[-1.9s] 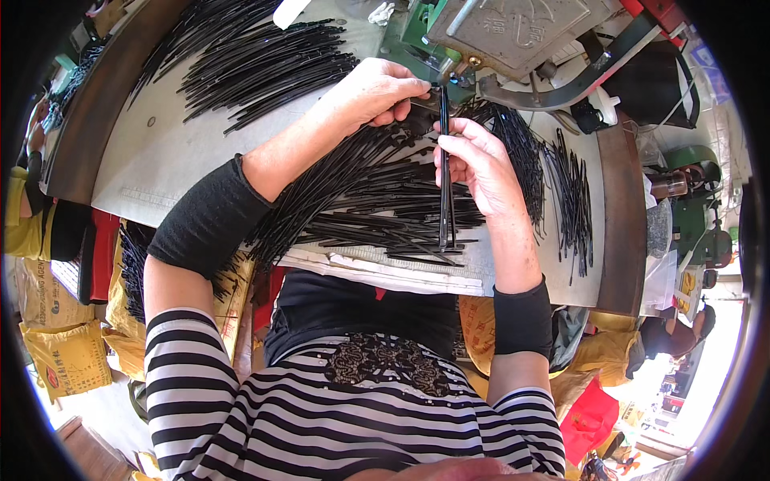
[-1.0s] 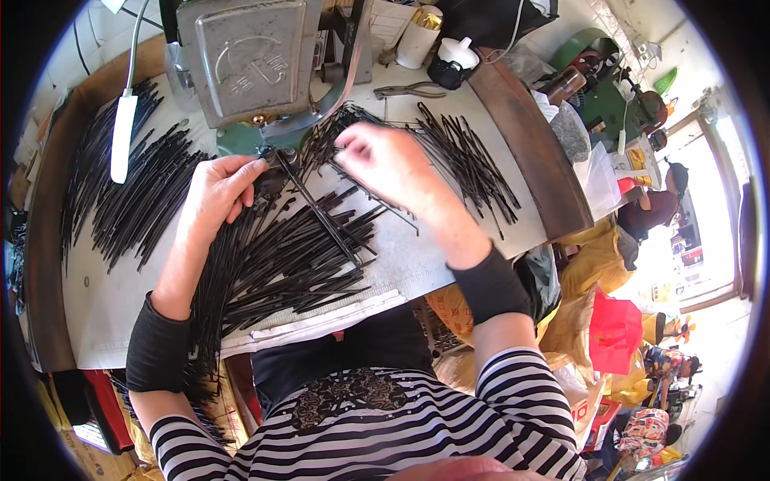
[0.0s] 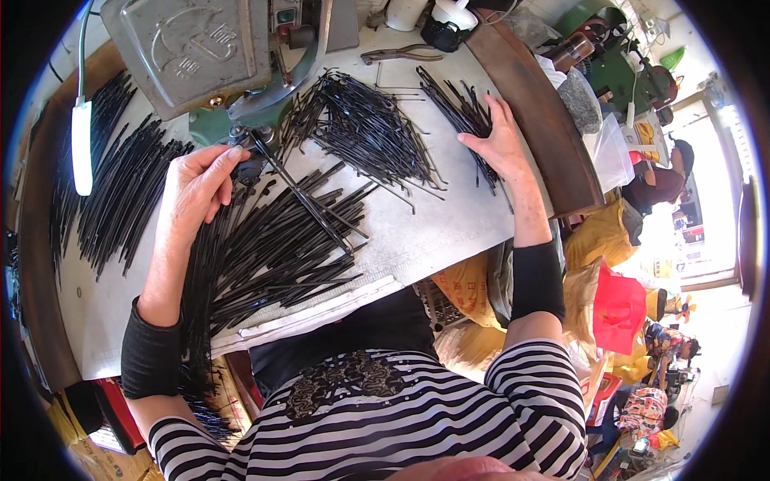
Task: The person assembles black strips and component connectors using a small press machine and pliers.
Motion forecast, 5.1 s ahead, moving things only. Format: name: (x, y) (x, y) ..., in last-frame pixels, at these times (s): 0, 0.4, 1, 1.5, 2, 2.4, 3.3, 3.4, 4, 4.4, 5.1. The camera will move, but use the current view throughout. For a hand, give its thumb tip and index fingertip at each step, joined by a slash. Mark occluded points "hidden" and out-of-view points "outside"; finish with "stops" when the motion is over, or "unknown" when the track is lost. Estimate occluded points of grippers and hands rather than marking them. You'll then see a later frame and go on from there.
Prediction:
small bundle of black strips: (473, 126) (481, 123) (507, 121) (474, 153) stops
metal pliers: (399, 53) (399, 53) (399, 53) (399, 53) (399, 53) (393, 55) (385, 153) (352, 175) (306, 188) stops
left hand: (235, 148)/(245, 159) (236, 147)/(245, 157) (237, 149)/(245, 158) (242, 151)/(251, 162) (243, 152)/(252, 163) (242, 151)/(250, 152) (253, 152)/(270, 181) (256, 154)/(268, 186) (259, 158)/(266, 192) (259, 158)/(266, 192) (266, 160)/(279, 186)
right hand: (468, 133)/(485, 98) (483, 138)/(490, 104) (504, 126)/(514, 107) (443, 90)/(438, 84) (415, 85)/(405, 77) (417, 63)/(405, 46) (417, 149)/(408, 146) (388, 174)/(383, 164) (348, 185)/(345, 167) (344, 184)/(341, 166) (342, 191)/(340, 169)

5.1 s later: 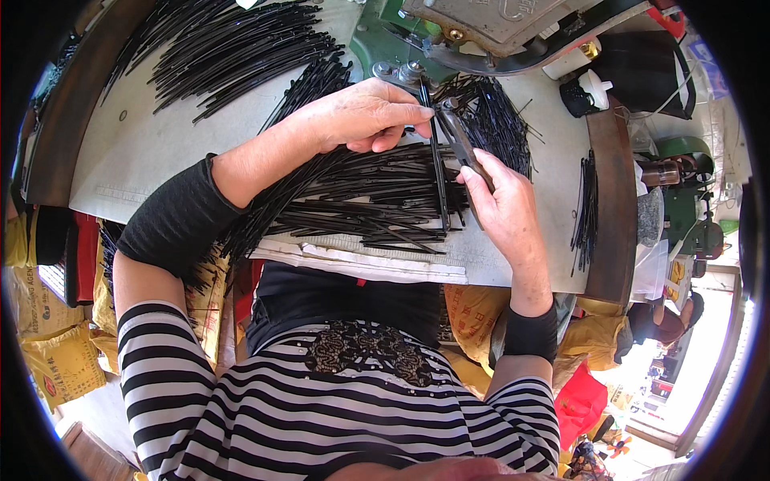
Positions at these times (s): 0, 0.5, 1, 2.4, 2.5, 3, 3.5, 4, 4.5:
left hand: (431, 109)/(419, 137) (431, 111)/(428, 128) (429, 113)/(429, 126) unknown

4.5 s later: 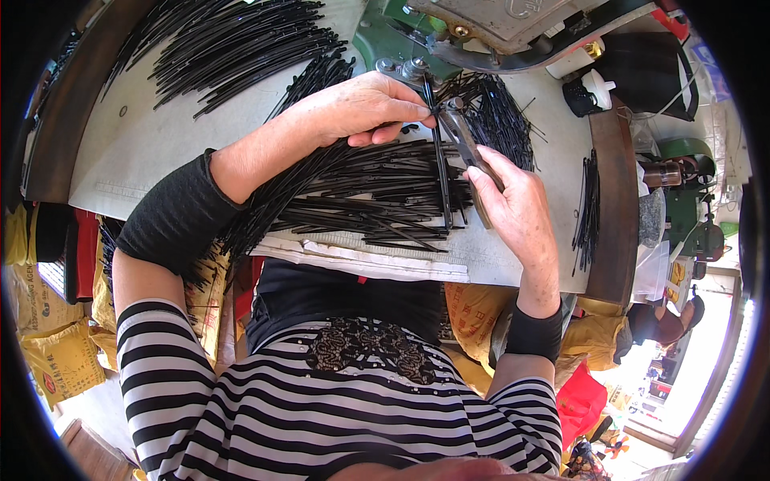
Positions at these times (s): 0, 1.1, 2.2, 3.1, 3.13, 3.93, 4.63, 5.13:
metal pliers: hidden (470, 156) (502, 170) (497, 167) (498, 167) (499, 176) (497, 175) (509, 164)
left hand: (426, 111)/(426, 125) (427, 110)/(425, 126) (444, 121)/(443, 136) (437, 119)/(438, 134) (436, 120)/(436, 135) (427, 122)/(428, 139) (433, 128)/(431, 142) (438, 128)/(437, 136)

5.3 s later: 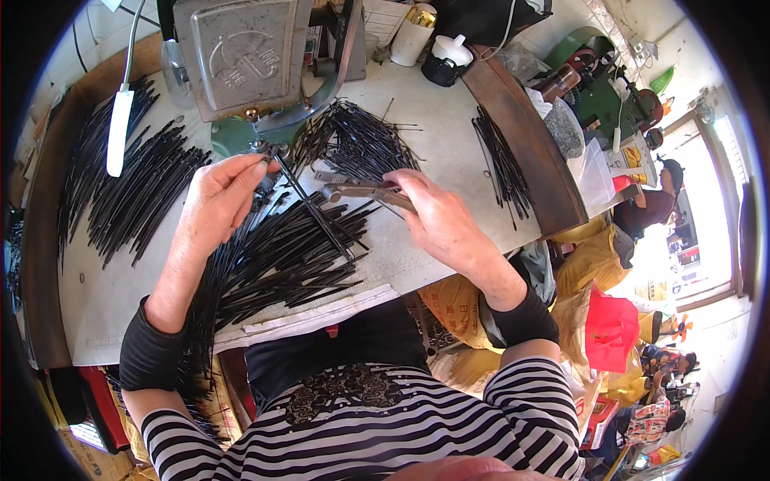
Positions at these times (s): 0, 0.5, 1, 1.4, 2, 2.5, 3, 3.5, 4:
metal pliers: (366, 189) (377, 167) (418, 101) (415, 98) (400, 97) (378, 111) stops
left hand: (264, 168)/(277, 171) (275, 175)/(288, 163) (272, 173)/(283, 162) (273, 173)/(285, 159) (266, 160)/(278, 153) (267, 161)/(271, 152) (257, 153)/(265, 143) (253, 150)/(265, 140) unknown
right hand: (408, 206)/(397, 179) (415, 184)/(408, 158) (438, 120)/(439, 109) (424, 112)/(437, 105) (403, 97)/(417, 85) (293, 177)/(299, 175) (294, 177)/(294, 177) (283, 178)/(282, 179) (282, 178)/(282, 178)

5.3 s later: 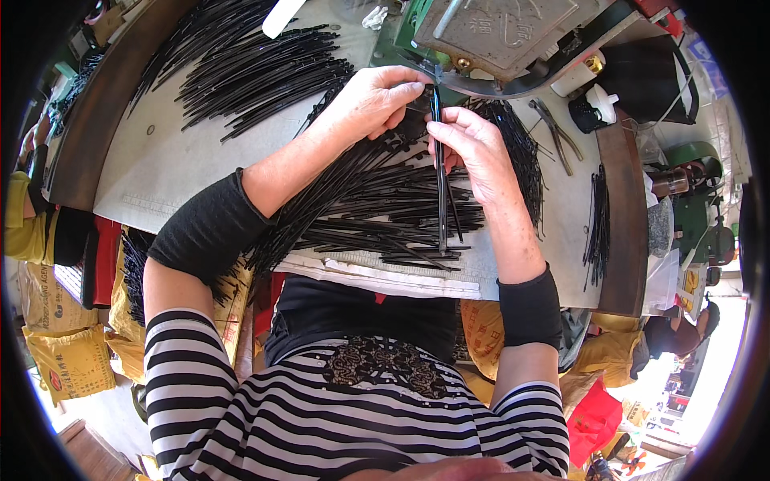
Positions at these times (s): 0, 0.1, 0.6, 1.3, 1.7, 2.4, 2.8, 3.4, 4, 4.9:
hinged black strip assembly: (442, 170) (443, 170) (441, 169) (436, 174) (436, 173) (434, 179) (435, 176) (435, 175) (462, 186) hidden
left hand: (421, 85)/(427, 83) (421, 85)/(428, 83) (422, 86)/(431, 84) (422, 90)/(415, 99) (422, 90)/(416, 100) (427, 95)/(425, 112) (430, 92)/(424, 116) (429, 92)/(424, 113) (440, 110)/(436, 115) (542, 364)/(570, 343)
right hand: (436, 124)/(430, 124) (435, 125)/(430, 123) (435, 124)/(430, 124) (440, 124)/(429, 122) (439, 122)/(429, 122) (434, 117)/(427, 119) (435, 110)/(429, 112) (437, 108)/(428, 113) (460, 135)/(442, 135) (564, 184)/(572, 171)

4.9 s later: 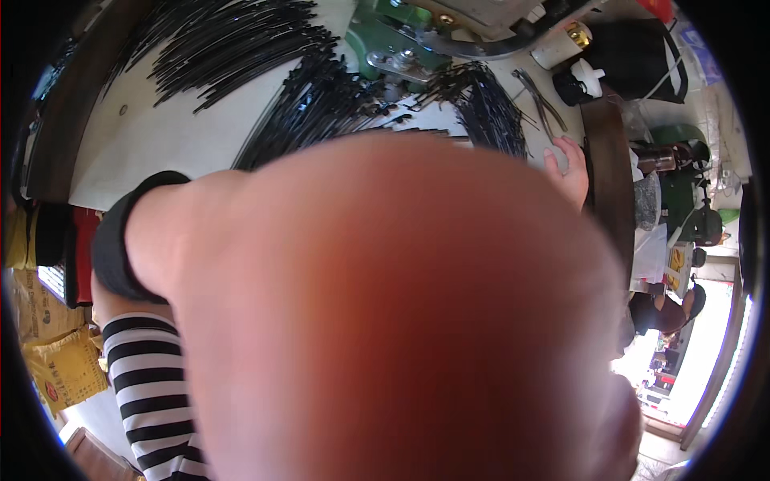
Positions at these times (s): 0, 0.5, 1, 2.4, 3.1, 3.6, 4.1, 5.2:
thin black rod: hidden hidden hidden hidden hidden (512, 172) (467, 137) (455, 129)
black strip with connector: hidden hidden hidden hidden hidden hidden (406, 123) (398, 107)
left hand: (550, 327)/(581, 302) (432, 189)/(472, 177) (413, 125)/(410, 117) (425, 104)/(427, 99) (407, 95)/(409, 92) (412, 87)/(424, 84) (425, 94)/(421, 95) (419, 83)/(415, 84)
right hand: (550, 151)/(558, 139) (524, 133)/(529, 121) (491, 118)/(496, 115) (486, 118)/(488, 116) (499, 135)/(501, 133) (500, 146)/(502, 142) (473, 150)/(475, 145) (458, 140)/(464, 135)

